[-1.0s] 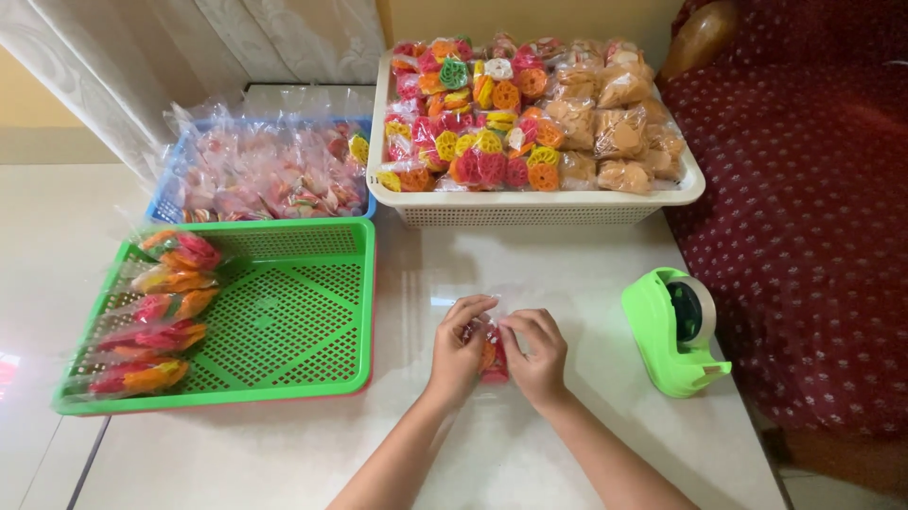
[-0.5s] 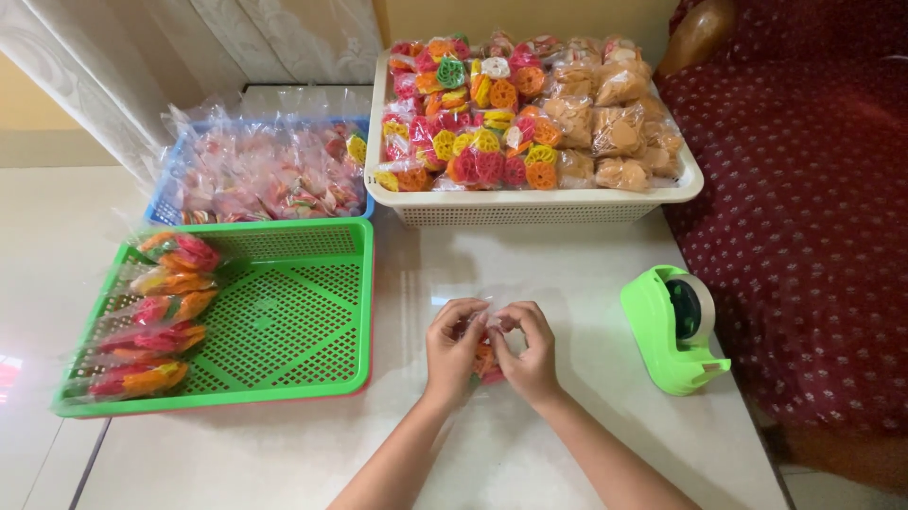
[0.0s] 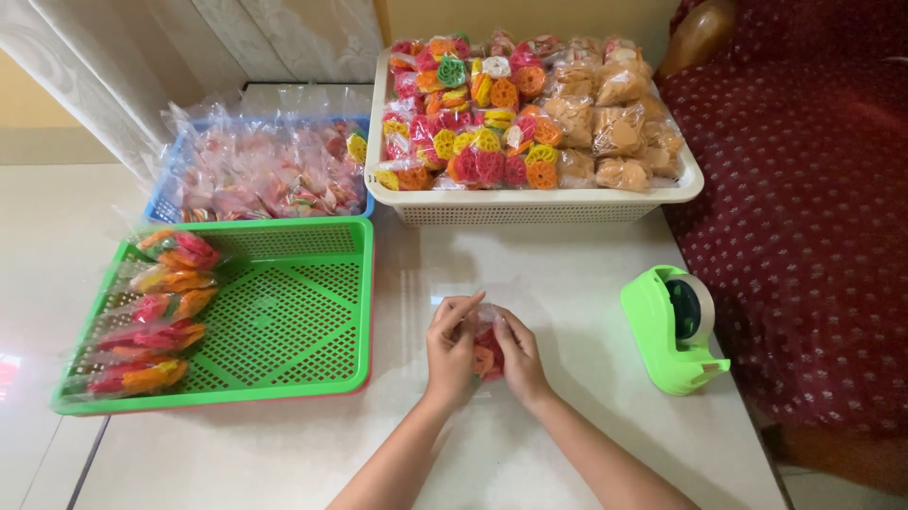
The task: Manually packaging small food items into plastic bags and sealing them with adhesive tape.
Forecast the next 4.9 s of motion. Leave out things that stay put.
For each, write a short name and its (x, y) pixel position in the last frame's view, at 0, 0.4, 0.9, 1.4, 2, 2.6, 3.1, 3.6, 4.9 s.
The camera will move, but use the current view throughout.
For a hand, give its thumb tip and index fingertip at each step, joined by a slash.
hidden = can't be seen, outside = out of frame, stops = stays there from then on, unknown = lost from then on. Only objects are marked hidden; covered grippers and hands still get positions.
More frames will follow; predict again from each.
left hand: (474, 316)/(483, 296) (489, 314)/(483, 297) (476, 309)/(478, 309) (490, 326)/(491, 311) (487, 314)/(487, 306) (484, 310)/(488, 301) (488, 320)/(492, 311) (490, 325)/(495, 323) (497, 335)/(502, 318)
right hand: (496, 314)/(473, 311) (487, 322)/(468, 318) (492, 330)/(479, 316) (502, 322)/(492, 308) (498, 331)/(490, 332) (493, 324)/(492, 318) (499, 320)/(495, 318) (496, 326)/(495, 317) (504, 329)/(494, 331)

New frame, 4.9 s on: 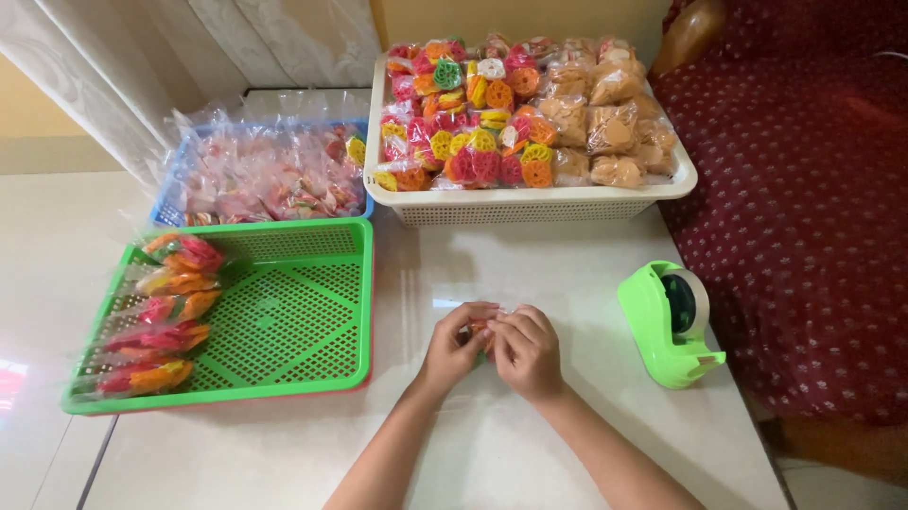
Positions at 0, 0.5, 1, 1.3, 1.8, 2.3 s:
right hand: (499, 325)/(489, 327) (513, 374)/(504, 334) (703, 329)/(689, 348) (716, 340)/(708, 353) (717, 375)/(701, 390) (700, 375)/(695, 384)

